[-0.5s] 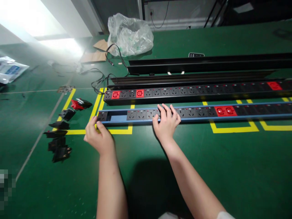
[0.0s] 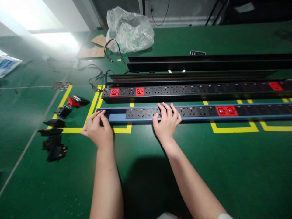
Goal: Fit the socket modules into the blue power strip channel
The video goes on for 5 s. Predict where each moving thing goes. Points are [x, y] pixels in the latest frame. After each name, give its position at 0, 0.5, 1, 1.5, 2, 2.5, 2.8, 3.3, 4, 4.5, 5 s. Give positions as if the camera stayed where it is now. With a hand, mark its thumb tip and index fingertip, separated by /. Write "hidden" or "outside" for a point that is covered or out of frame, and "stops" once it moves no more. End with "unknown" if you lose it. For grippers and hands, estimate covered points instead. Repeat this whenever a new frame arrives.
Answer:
black socket module: [103, 114] [105, 114] [107, 115] [108, 115] [111, 115] [114, 115] [116, 115] [117, 115] [118, 115] stops
left hand: [103, 115]/[105, 111] [105, 115]/[107, 111] [107, 115]/[109, 111] [107, 116]/[110, 112] [110, 116]/[113, 113] [113, 116]/[116, 113] [115, 116]/[118, 112] [117, 115]/[120, 113] [118, 117]/[121, 114] [120, 117]/[124, 114] [119, 114]/[119, 112]

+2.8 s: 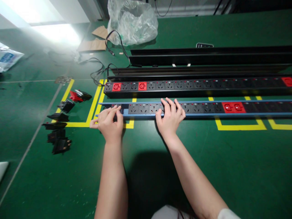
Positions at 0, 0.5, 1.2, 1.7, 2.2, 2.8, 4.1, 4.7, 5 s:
black socket module: [119, 109] [120, 110] [121, 109] [123, 109] [124, 110] [124, 110] [127, 108] stops
black socket module: [84, 96] [84, 96] [84, 96] [84, 96] [84, 96] [84, 96] [84, 96] [86, 92] [91, 97]
left hand: [118, 110]/[120, 107] [120, 110]/[122, 108] [121, 112]/[124, 109] [123, 111]/[127, 109] [122, 109]/[121, 107] [122, 109]/[121, 110] [84, 110]/[79, 105] [92, 96]/[86, 91] [92, 100]/[87, 95]
right hand: [160, 109]/[161, 100] [161, 109]/[162, 100] [160, 109]/[161, 100] [160, 110]/[161, 100] [160, 109]/[161, 101] [160, 109]/[161, 100] [124, 109]/[134, 105] [130, 108]/[134, 106] [130, 108]/[137, 105]

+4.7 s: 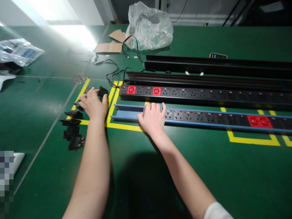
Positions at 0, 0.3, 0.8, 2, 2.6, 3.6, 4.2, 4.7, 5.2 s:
black socket module: [145, 113] [145, 113] [145, 113] [152, 113] [158, 113] [166, 112] [167, 115] stops
black socket module: [103, 92] [106, 97] [104, 107] [107, 110] [108, 109] [108, 110] [109, 110] [111, 110] [113, 110]
left hand: [106, 96]/[101, 92] [106, 100]/[102, 96] [105, 109]/[101, 101] [92, 101]/[107, 105] [89, 101]/[108, 103] [90, 102]/[108, 103] [91, 103]/[108, 105] [97, 104]/[110, 105] [112, 106]/[113, 103]
right hand: [143, 112]/[146, 110] [143, 112]/[149, 109] [144, 112]/[149, 108] [151, 112]/[153, 108] [155, 112]/[161, 108] [162, 112]/[165, 108] [170, 120]/[175, 108] stops

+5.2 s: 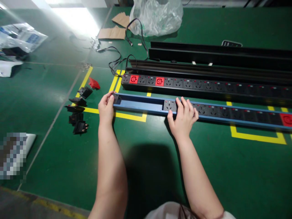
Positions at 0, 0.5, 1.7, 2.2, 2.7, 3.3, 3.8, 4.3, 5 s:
black socket module: [115, 99] [119, 99] [120, 99] [121, 99] [124, 100] [126, 100] [128, 100] [130, 100] [134, 101]
left hand: [114, 95]/[115, 92] [119, 97]/[117, 92] [122, 104]/[125, 101] [123, 104]/[125, 101] [127, 105]/[128, 101] [131, 106]/[132, 101] [131, 105]/[132, 101] [131, 105]/[132, 101] [134, 105]/[136, 101]
right hand: [171, 111]/[177, 99] [171, 111]/[177, 99] [176, 120]/[186, 106] unknown

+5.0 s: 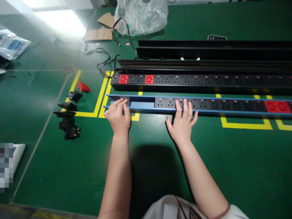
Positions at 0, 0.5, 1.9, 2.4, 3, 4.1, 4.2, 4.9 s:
black socket module: [125, 101] [127, 101] [134, 101] [135, 101] [139, 101] [143, 101] [143, 101] [149, 102]
left hand: [125, 105]/[127, 101] [128, 105]/[130, 101] [133, 107]/[136, 104] [134, 107]/[137, 104] [137, 107]/[140, 104] [141, 108]/[145, 104] [142, 108]/[145, 104] [149, 111]/[152, 104]

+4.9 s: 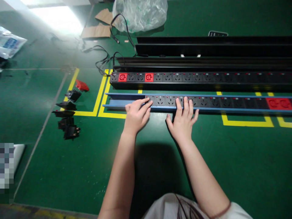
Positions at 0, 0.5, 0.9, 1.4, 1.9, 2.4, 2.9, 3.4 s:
black socket module: [67, 105] [67, 105] [67, 105] [66, 105] [80, 88] [79, 86] [93, 95] [99, 100]
left hand: [149, 109]/[153, 102] [151, 106]/[147, 96] [140, 109]/[136, 97] [78, 106]/[58, 104] [92, 93]/[70, 89] [93, 92]/[71, 77] [89, 96]/[95, 90] [96, 95]/[99, 93]

